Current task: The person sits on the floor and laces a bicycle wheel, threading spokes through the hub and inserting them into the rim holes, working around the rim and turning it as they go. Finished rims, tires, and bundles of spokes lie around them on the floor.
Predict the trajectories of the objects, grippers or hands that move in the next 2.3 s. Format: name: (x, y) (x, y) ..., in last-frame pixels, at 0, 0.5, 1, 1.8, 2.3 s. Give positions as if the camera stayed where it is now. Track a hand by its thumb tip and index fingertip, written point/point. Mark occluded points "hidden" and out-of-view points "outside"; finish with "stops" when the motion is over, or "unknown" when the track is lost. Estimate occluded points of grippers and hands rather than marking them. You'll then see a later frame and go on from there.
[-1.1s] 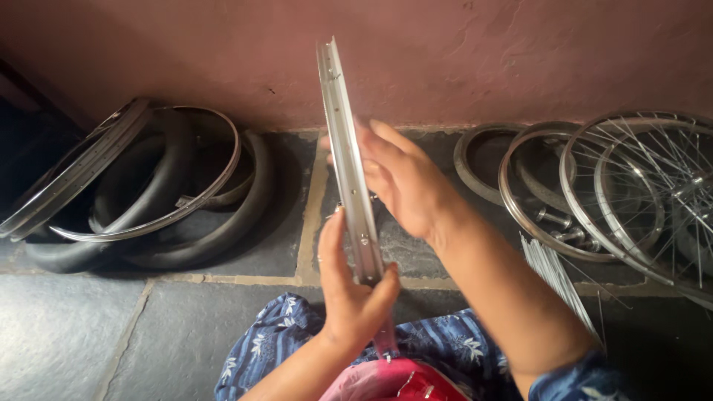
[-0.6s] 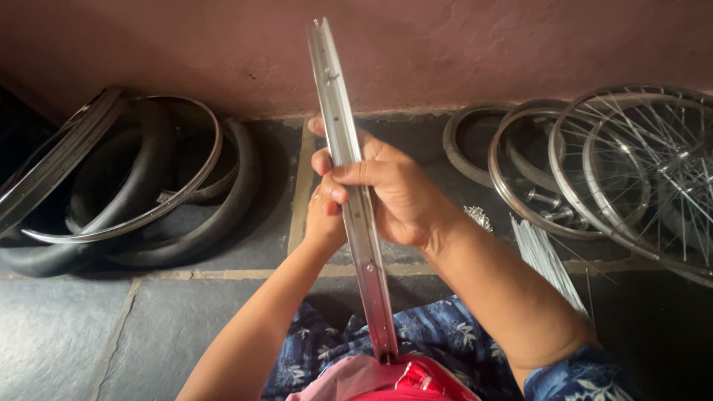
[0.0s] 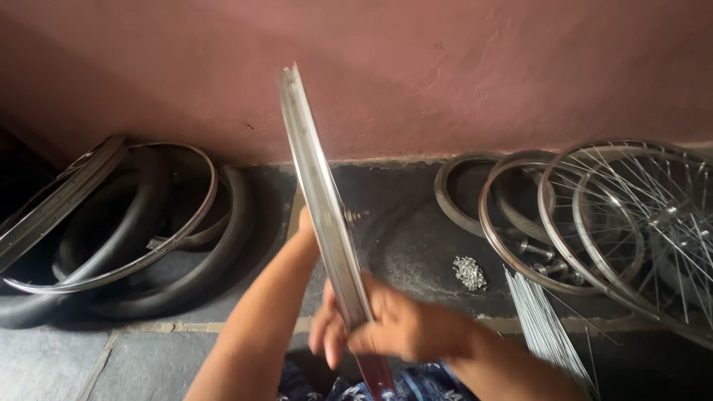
silver spoked bicycle wheel: (332, 228) (344, 198) (334, 237) (354, 190) (328, 226)
left hand: (340, 198)/(344, 195) (329, 197)/(325, 200) (329, 239)/(325, 239) (325, 197)/(324, 198) (327, 220)/(318, 225)
right hand: (354, 346)/(335, 309) (343, 312)/(335, 308) (414, 205)/(368, 187) (358, 339)/(343, 313) (375, 321)/(370, 300)

